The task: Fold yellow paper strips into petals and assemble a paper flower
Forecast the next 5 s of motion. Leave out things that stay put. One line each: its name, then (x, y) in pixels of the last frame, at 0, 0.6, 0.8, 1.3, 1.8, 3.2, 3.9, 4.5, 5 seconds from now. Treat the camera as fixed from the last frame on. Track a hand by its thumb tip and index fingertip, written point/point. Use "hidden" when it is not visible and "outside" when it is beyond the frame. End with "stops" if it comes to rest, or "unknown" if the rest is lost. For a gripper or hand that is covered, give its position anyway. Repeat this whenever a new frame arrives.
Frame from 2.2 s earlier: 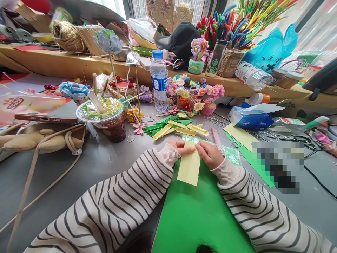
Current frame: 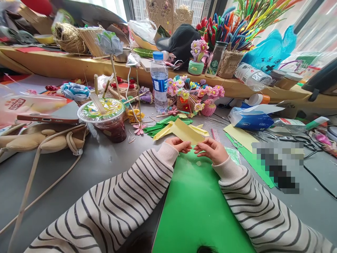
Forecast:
pale yellow paper strip: (187, 133) (187, 131) (187, 132) (194, 133) stops
left hand: (193, 143)/(191, 144) (190, 139)/(188, 139) (190, 139)/(187, 140) (193, 143)/(191, 142) (194, 144)/(190, 143) (197, 152)/(188, 140) stops
right hand: (198, 144)/(201, 146) (193, 153)/(193, 151) (199, 147)/(195, 137) (199, 148)/(193, 147) (196, 148)/(195, 147) (196, 147)/(199, 142) (196, 146)/(197, 151) stops

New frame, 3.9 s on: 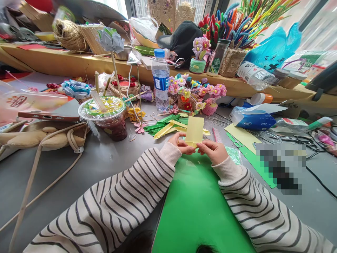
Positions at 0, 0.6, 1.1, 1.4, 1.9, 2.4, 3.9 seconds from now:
pale yellow paper strip: (194, 131) (195, 132) (195, 132) (199, 136) (203, 134) (203, 132) (193, 147)
left hand: (198, 150)/(188, 138) (199, 150)/(188, 140) (199, 151)/(187, 140) (198, 155)/(187, 143) (201, 152)/(197, 156) (200, 151)/(198, 153) (193, 142)/(191, 141)
right hand: (197, 145)/(197, 150) (197, 145)/(198, 150) (196, 145)/(197, 149) (194, 149)/(192, 146) (196, 144)/(198, 151) (197, 146)/(196, 153) (191, 158)/(196, 166)

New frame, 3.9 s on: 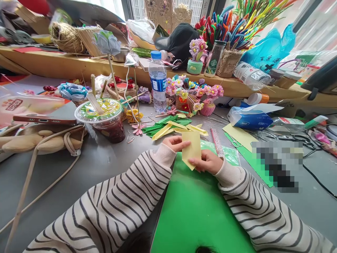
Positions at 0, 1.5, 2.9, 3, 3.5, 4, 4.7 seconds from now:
pale yellow paper strip: (191, 148) (190, 154) (189, 160) stops
left hand: (191, 143)/(189, 142) (190, 141)/(191, 141) (193, 144)/(192, 146) (193, 145)/(192, 146) (195, 147)/(193, 146) stops
right hand: (189, 159)/(194, 167) (200, 149)/(190, 143) (194, 145)/(191, 146) (194, 145)/(191, 146) (194, 146)/(191, 147) (194, 145)/(193, 146) (195, 145)/(198, 152)

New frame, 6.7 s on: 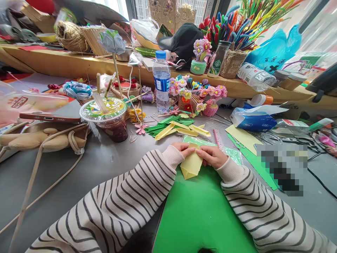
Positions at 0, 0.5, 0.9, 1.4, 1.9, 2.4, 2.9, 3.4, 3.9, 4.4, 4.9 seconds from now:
left hand: (197, 150)/(194, 154) (197, 152)/(196, 157) (197, 151)/(196, 155) (198, 145)/(194, 148) (196, 147)/(192, 147) (196, 146)/(193, 146) (193, 143)/(193, 145) (194, 143)/(191, 145) (195, 145)/(192, 146) (197, 147)/(194, 149) (197, 149)/(194, 148)
right hand: (196, 151)/(201, 160) (196, 154)/(199, 163) (196, 154)/(198, 162) (198, 148)/(199, 153) (198, 151)/(195, 148) (199, 153)/(192, 147) (198, 156)/(191, 149) (198, 154)/(192, 148) (196, 149)/(198, 157) (194, 152)/(198, 158) (194, 152)/(195, 158)

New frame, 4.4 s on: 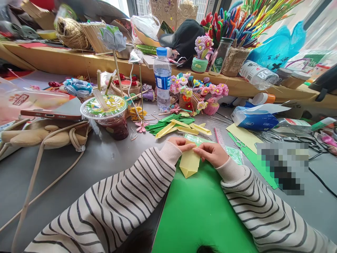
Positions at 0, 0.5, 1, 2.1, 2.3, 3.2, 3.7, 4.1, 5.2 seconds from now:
pale yellow paper strip: (190, 162) (189, 163) (189, 165) (196, 144) (198, 140) (194, 132) (193, 133) (193, 130) (192, 134)
left hand: (197, 145)/(194, 147) (197, 147)/(194, 146) (197, 146)/(191, 149) (194, 146)/(189, 138) (193, 137)/(186, 134) (196, 143)/(192, 143) (194, 139)/(191, 142) (194, 140)/(194, 140) (198, 145)/(197, 144)
right hand: (194, 151)/(198, 156) (194, 151)/(196, 157) (193, 154)/(194, 158) (205, 138)/(205, 142) (207, 137)/(208, 139) (198, 145)/(201, 150) (204, 142)/(205, 136) (198, 146)/(197, 144) (197, 146)/(198, 148)

